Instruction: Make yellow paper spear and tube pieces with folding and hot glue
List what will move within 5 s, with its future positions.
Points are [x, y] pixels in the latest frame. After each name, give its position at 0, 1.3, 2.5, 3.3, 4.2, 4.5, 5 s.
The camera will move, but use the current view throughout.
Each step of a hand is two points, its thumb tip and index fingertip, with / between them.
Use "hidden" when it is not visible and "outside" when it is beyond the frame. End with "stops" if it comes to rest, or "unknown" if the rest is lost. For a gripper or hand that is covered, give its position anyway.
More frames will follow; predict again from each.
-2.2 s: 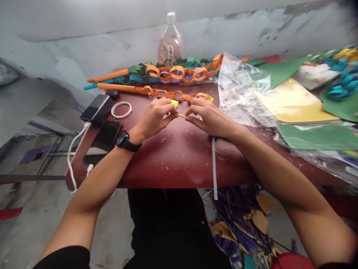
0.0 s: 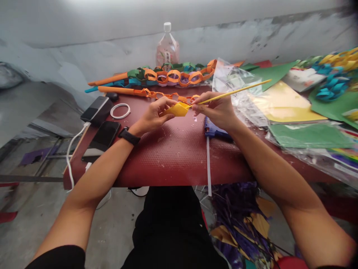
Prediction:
thin yellow rolled paper stick: [232, 92] [216, 116] [215, 92] [203, 92] [188, 123] stops
folded yellow paper spearhead: [178, 110] [171, 115] [171, 117] [165, 118] [167, 108] [176, 105] [178, 105]
left hand: [177, 117]/[177, 106] [184, 123]/[183, 112] [182, 123]/[180, 114] [179, 122]/[177, 112] [182, 114]/[178, 102] [184, 119]/[182, 97] [177, 114]/[182, 97]
right hand: [190, 109]/[194, 106] [183, 120]/[181, 119] [189, 108]/[195, 107] [189, 106]/[193, 109] [181, 115]/[185, 110] [184, 112]/[190, 113] [180, 118]/[184, 116]

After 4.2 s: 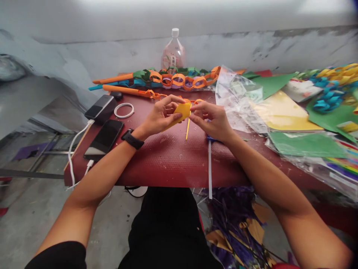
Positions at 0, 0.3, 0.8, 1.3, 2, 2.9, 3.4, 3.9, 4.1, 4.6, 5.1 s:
folded yellow paper spearhead: [182, 111] [186, 109] [187, 108] [184, 114] [185, 119] [184, 119] [184, 119] [181, 120] [182, 124] [182, 125] [178, 124]
left hand: [187, 117]/[184, 105] [188, 122]/[187, 101] [181, 116]/[187, 100] [182, 121]/[188, 111] [185, 132]/[192, 119] [185, 130]/[192, 120] [184, 130]/[190, 120] [184, 125]/[185, 123] [182, 127]/[182, 127] [182, 127]/[181, 128] [185, 128]/[179, 126]
right hand: [186, 118]/[189, 113] [189, 115]/[194, 117] [186, 121]/[189, 119] [185, 129]/[186, 119] [187, 126]/[187, 122] [187, 126]/[184, 124] [186, 127]/[183, 125] [183, 132]/[178, 126] [182, 135]/[177, 132] [182, 135]/[176, 132] [185, 133]/[181, 133]

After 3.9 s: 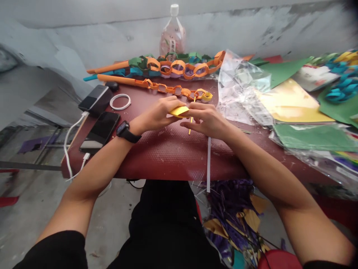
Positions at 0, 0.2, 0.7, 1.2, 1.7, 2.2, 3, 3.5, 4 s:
folded yellow paper spearhead: [180, 111] [180, 116] [180, 117] [176, 115] [173, 113] [173, 105] [166, 98] [168, 103] [173, 111]
blue hot glue gun: [211, 129] [211, 129] [211, 129] [211, 129] [211, 129] [213, 127] [205, 92] [211, 100] [206, 107]
left hand: [182, 117]/[184, 114] [182, 119]/[181, 118] [181, 119]/[180, 120] [183, 119]/[177, 118] [179, 120]/[172, 116] [169, 114]/[174, 103] [170, 108]/[168, 96] [171, 112]/[171, 101] [178, 121]/[177, 110]
right hand: [181, 124]/[176, 118] [181, 127]/[176, 124] [180, 127]/[174, 124] [183, 125]/[179, 125] [217, 116]/[220, 110] [217, 133]/[219, 128] [203, 105]/[210, 103] [207, 111]/[213, 112] [199, 119]/[206, 119]

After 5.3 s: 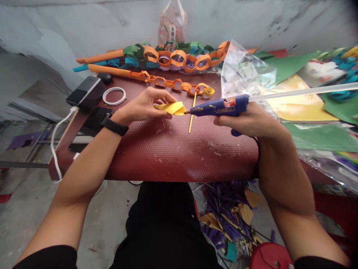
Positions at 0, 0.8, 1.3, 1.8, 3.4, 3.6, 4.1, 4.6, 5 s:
folded yellow paper spearhead: [172, 108] [172, 108] [173, 108] [172, 106] [174, 110] [176, 111] [175, 107] [178, 100] [179, 106]
blue hot glue gun: [225, 108] [220, 107] [219, 109] [229, 106] [219, 111] [215, 111] [231, 106] [241, 110] [230, 120]
left hand: [176, 119]/[176, 108] [177, 119]/[178, 107] [177, 119]/[177, 108] [176, 117]/[175, 105] [179, 121]/[180, 110] [181, 122]/[181, 112] [178, 118]/[179, 107] [179, 110]/[179, 113] [178, 121]/[175, 119]
right hand: [212, 121]/[216, 120] [205, 120]/[212, 118] [204, 123]/[217, 121] [215, 120]/[225, 117] [206, 124]/[216, 122] [204, 124]/[217, 122] [217, 120]/[229, 121] [215, 120]/[229, 120] [213, 125]/[228, 128]

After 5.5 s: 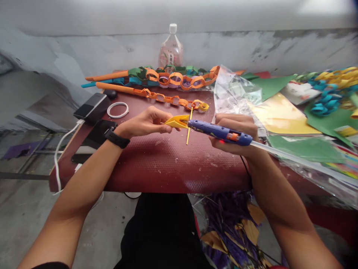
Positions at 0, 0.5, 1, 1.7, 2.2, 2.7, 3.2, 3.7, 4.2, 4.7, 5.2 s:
folded yellow paper spearhead: [177, 121] [176, 119] [176, 119] [176, 120] [177, 120] [176, 118] [178, 121] [178, 123] [176, 121] [171, 119] [170, 116]
blue hot glue gun: [222, 133] [230, 128] [234, 129] [228, 130] [226, 131] [238, 125] [229, 131] [223, 131] [224, 117] [236, 133] [240, 136]
left hand: [177, 134]/[175, 132] [175, 123]/[178, 130] [175, 119]/[177, 129] [175, 122]/[178, 128] [175, 123]/[178, 129] [174, 120]/[177, 128] [175, 127]/[178, 127] [174, 128]/[177, 128] [172, 129]/[177, 116] [169, 132]/[174, 114] [168, 129]/[172, 112]
right hand: [204, 139]/[221, 140] [210, 133]/[228, 135] [212, 134]/[225, 135] [206, 137]/[223, 136] [208, 136]/[227, 139] [214, 132]/[226, 131] [211, 135]/[228, 139] [206, 139]/[223, 139] [219, 118]/[224, 121] [234, 133]/[230, 126] [189, 129]/[186, 130]

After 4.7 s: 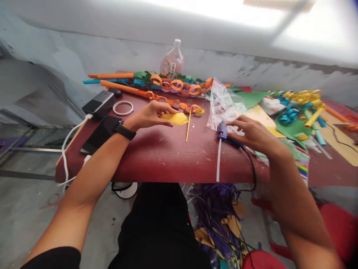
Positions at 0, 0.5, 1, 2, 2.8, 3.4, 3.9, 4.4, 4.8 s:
thin yellow rolled paper stick: [189, 126] [189, 128] [196, 116] [195, 121] [196, 121] [213, 100] [212, 102] [208, 99] [197, 95]
folded yellow paper spearhead: [176, 119] [175, 115] [174, 115] [178, 121] [177, 123] [181, 119] [181, 123] [183, 123] [188, 131]
blue hot glue gun: [227, 134] [230, 135] [236, 136] stops
left hand: [175, 129]/[178, 115] [174, 126]/[176, 113] [174, 125]/[176, 113] [181, 126]/[176, 122] [180, 128]/[177, 124] [191, 121]/[182, 118] [194, 123]/[184, 123] [195, 120]/[183, 121] [197, 126]/[186, 126]
right hand: [225, 133]/[222, 128] [188, 129]/[185, 130] [200, 117]/[195, 119] [194, 120]/[190, 123] [193, 122]/[187, 124] [201, 104]/[198, 113] [200, 107]/[199, 117] [194, 110]/[193, 117] [188, 117]/[189, 122]

